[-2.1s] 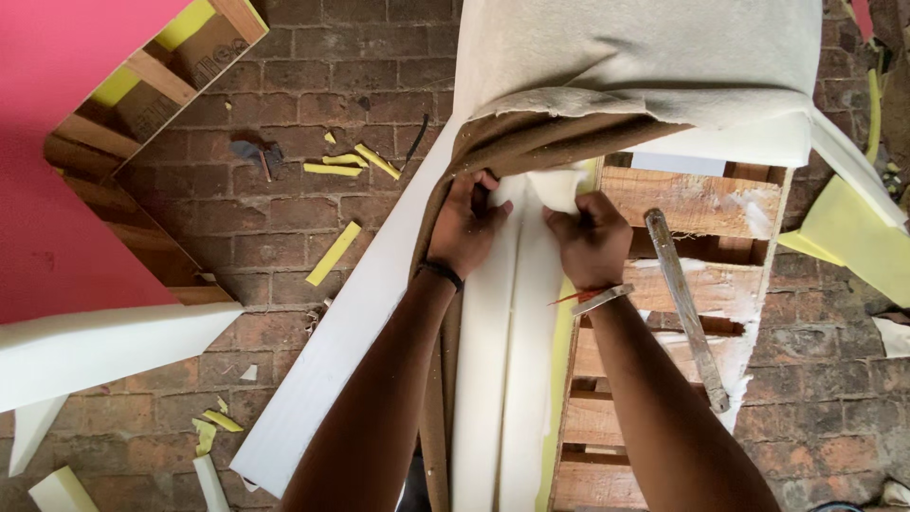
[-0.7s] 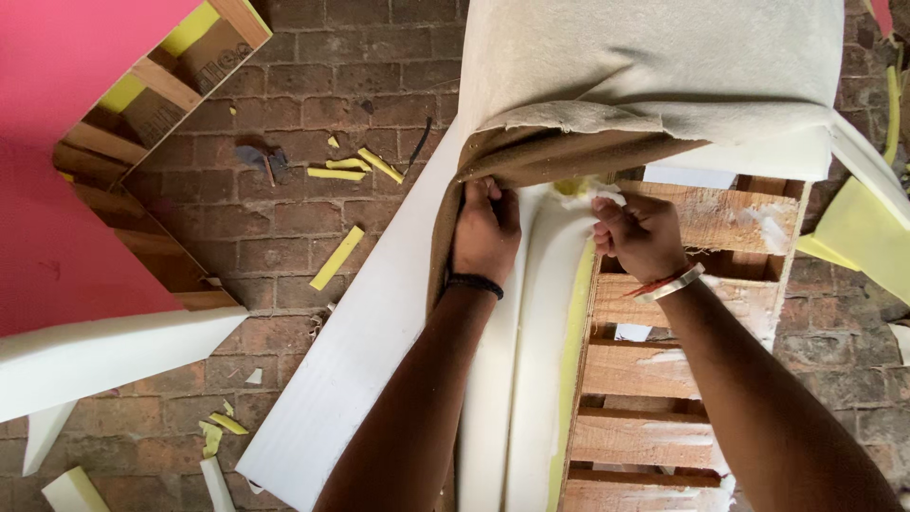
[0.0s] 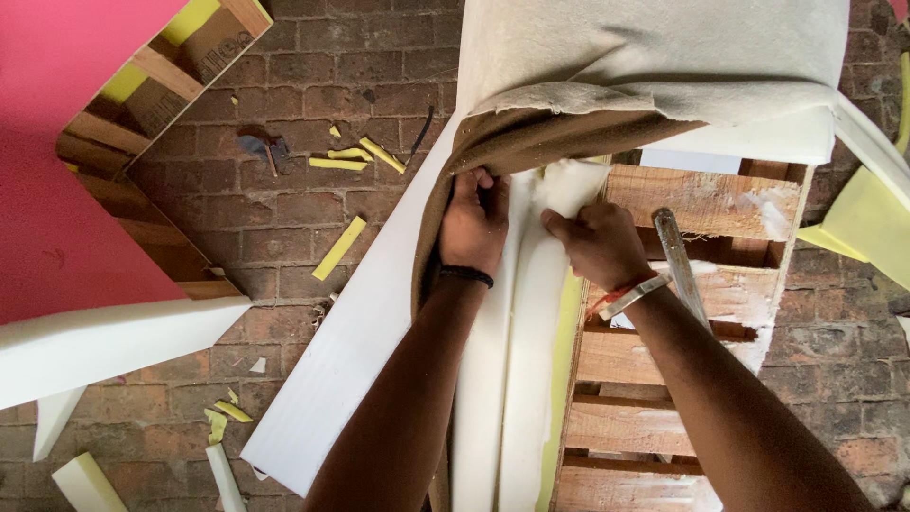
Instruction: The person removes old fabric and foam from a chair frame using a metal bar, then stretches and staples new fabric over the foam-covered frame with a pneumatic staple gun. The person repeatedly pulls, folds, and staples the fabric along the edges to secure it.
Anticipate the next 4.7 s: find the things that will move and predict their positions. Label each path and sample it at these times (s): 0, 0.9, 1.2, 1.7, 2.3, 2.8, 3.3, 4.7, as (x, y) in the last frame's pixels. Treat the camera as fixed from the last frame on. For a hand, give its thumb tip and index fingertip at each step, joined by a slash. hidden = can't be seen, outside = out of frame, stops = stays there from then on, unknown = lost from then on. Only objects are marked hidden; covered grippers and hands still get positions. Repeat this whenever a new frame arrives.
thick white foam strip: (537, 334) (530, 345) (528, 336) (570, 365) (604, 331) (733, 354) (829, 296) (854, 208)
brown and beige fabric cover: (555, 128) (571, 133) (569, 131) (551, 134) (587, 136) stops
left hand: (506, 182)/(489, 181) (500, 177)/(480, 177) (505, 178)/(479, 173) (473, 201)/(449, 165) (472, 337)/(426, 285) (468, 394)/(438, 356) (456, 494)/(441, 455) (489, 470)/(472, 446)
right hand: (546, 216)/(563, 250) (591, 272)/(604, 265) (523, 269)/(562, 275) (659, 308)/(640, 330) (570, 360)/(616, 330) (710, 406)/(761, 367) (835, 400)/(893, 367) (860, 261)/outside

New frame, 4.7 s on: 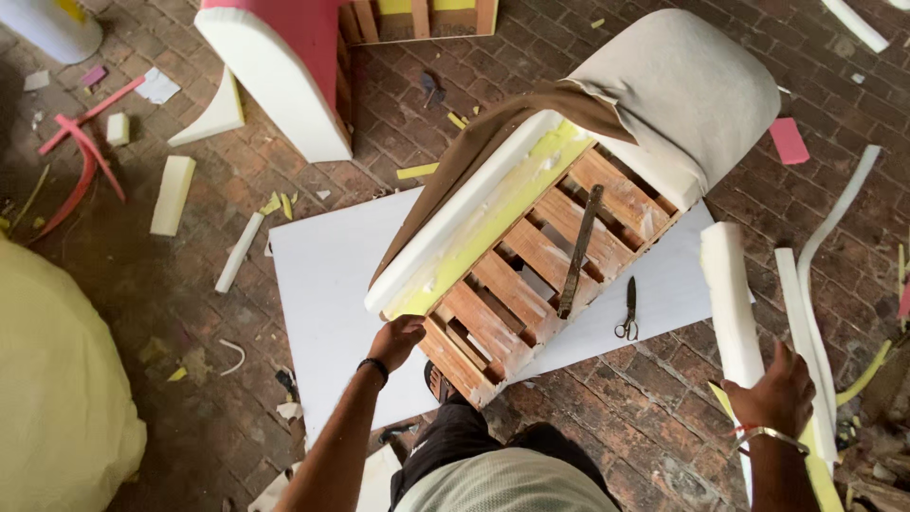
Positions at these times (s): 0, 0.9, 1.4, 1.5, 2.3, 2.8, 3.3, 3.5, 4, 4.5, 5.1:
long flat metal blade: (580, 252) (575, 240) (546, 93) (531, 88) (523, 84) (528, 80) (511, 70) (414, 149) (338, 276) (330, 299) (356, 276)
thick white foam strip: (738, 348) (674, 315) stops
brown and beige fabric cover: (576, 102) (576, 102) (563, 78) (549, 93) (548, 89) (548, 100) (536, 89) (461, 149) stops
left hand: (425, 327)/(423, 316) (490, 375)/(481, 366) (496, 217)/(482, 201) (508, 174)/(504, 166) (526, 157)/(512, 151) (516, 131)/(517, 137) (386, 283)/(383, 285) (366, 331)/(354, 337) (379, 327)/(387, 335) (368, 327)/(376, 334) (372, 333)/(377, 337)
right hand: (721, 379)/(773, 347) (542, 287)/(555, 305) (559, 167)/(574, 111) (557, 158)/(562, 102) (561, 115)/(554, 94) (554, 120)/(570, 99) (555, 100)/(555, 77) (477, 138)/(462, 130) (400, 259)/(395, 259) (376, 277)/(380, 274) (403, 248)/(404, 245)

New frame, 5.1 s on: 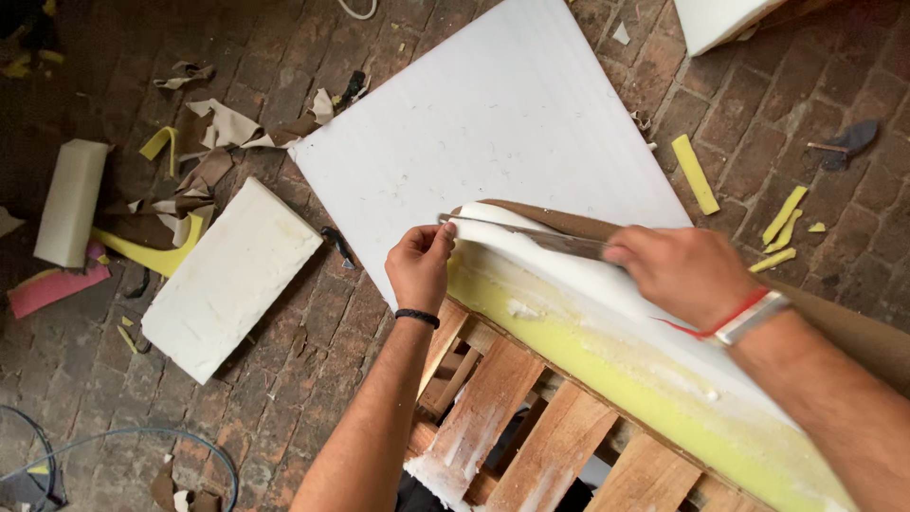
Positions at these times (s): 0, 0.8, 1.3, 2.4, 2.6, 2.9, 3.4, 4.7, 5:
long flat metal blade: (540, 238) (598, 287) (688, 500) outside outside (720, 490) (649, 428) (674, 411) (694, 448)
brown and beige fabric cover: (860, 334) (860, 334) (860, 334) outside outside outside outside outside outside
left hand: (449, 226)/(446, 232) (432, 252)/(432, 254) (668, 379)/(706, 383) (800, 455)/(883, 464) (817, 445)/(877, 502) (868, 462)/(881, 492) (832, 426)/(876, 474) (850, 429)/(876, 454) (846, 428)/(868, 450)
right hand: (600, 254)/(603, 251) (679, 332)/(680, 325) outside outside outside (624, 443)/(630, 441) (575, 387)/(577, 377) (598, 380)/(601, 372) (597, 407)/(601, 404)

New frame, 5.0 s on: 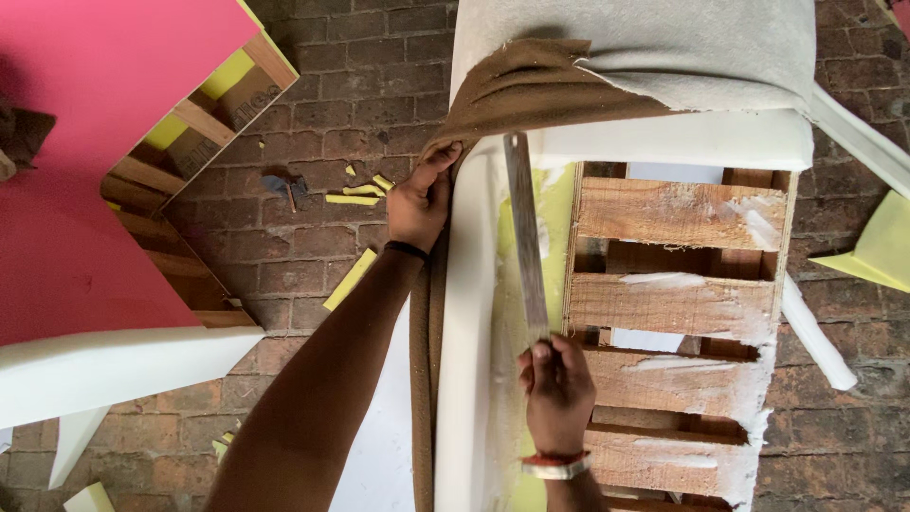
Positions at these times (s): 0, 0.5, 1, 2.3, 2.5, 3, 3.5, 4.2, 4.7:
long flat metal blade: (530, 249) (519, 211) (495, 198) (501, 301) (502, 299) (503, 330) (509, 352) (501, 352) (500, 413)
brown and beige fabric cover: (533, 88) (535, 87) (535, 97) (517, 108) stops
left hand: (445, 170)/(452, 152) (446, 168)/(449, 152) (447, 174)/(449, 160) (450, 249)/(451, 213) (454, 278)/(452, 239) (452, 311)/(450, 272) (451, 339)/(451, 300) (447, 375)/(452, 340) (443, 397)/(447, 364)
right hand: (541, 350)/(537, 345) (560, 272)/(553, 272) (533, 282)/(526, 288) (523, 376)/(519, 360) (519, 371)/(509, 366) (528, 406)/(522, 404) (532, 443)/(524, 457) (514, 397)/(512, 384) (517, 470)/(509, 466)

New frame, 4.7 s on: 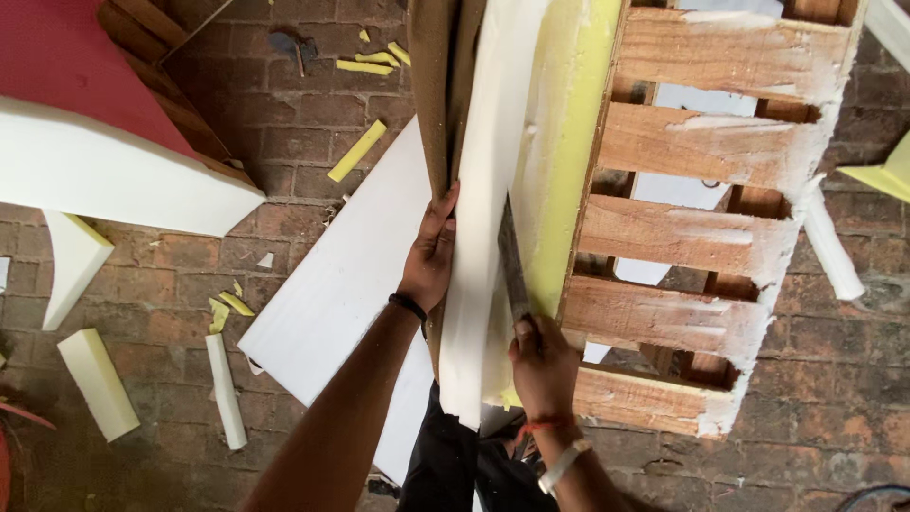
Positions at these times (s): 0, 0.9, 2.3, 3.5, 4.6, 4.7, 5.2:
long flat metal blade: (509, 242) (490, 282) (473, 417) (622, 280) outside outside outside
thin white foam strip: (486, 178) (486, 178) (486, 178) (115, 333) (287, 237) stops
brown and beige fabric cover: (444, 71) (444, 71) (444, 71) (444, 71) outside outside outside
left hand: (452, 220)/(460, 186) (441, 278)/(444, 242) (412, 301)/(421, 270) (285, 375)/(271, 370) outside outside outside
right hand: (521, 295)/(513, 296) (510, 353)/(500, 344) (482, 475)/(473, 482) (615, 373)/(606, 371) (629, 48)/(650, 55) (625, 65)/(641, 71) (625, 74)/(627, 61)

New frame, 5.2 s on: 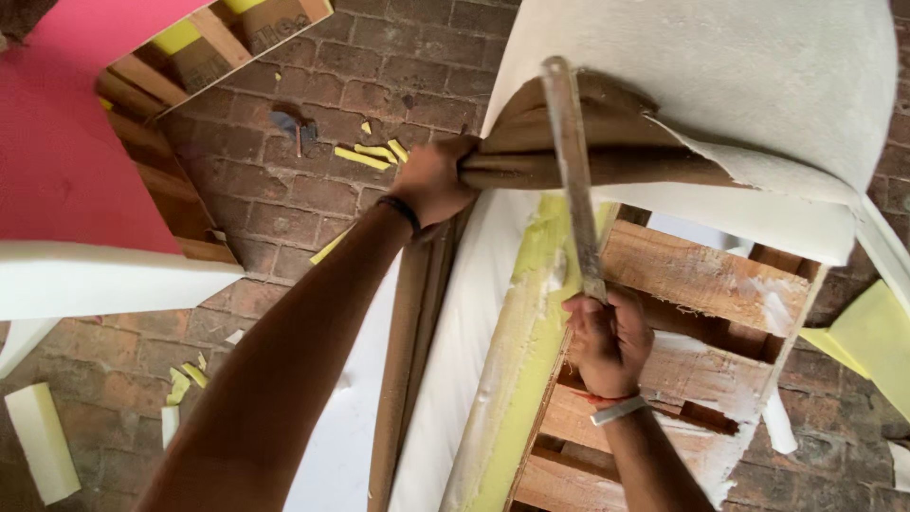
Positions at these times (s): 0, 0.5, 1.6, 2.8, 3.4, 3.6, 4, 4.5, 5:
long flat metal blade: (574, 188) (529, 292) (469, 223) (538, 227) (529, 217) (660, 280) (659, 100) (645, 30) (641, 43)
brown and beige fabric cover: (576, 135) (581, 131) (572, 126) (565, 131) (567, 129) (562, 132) (565, 122) (557, 117) (554, 117)
left hand: (464, 188)/(482, 147) (472, 179)/(487, 151) (468, 180)/(469, 151) (466, 184)/(458, 156) (464, 189)/(462, 159) (460, 170)/(453, 151) (553, 227)/(511, 196) (494, 269)/(507, 271) (525, 221)/(505, 196)
right hand: (591, 308)/(595, 295) (611, 339)/(608, 305) (568, 277)/(566, 252) (628, 267)/(613, 242) (621, 264)/(620, 240) (743, 345)/(748, 323) (699, 237)/(673, 225) (627, 93)/(633, 100) (625, 96)/(633, 102)

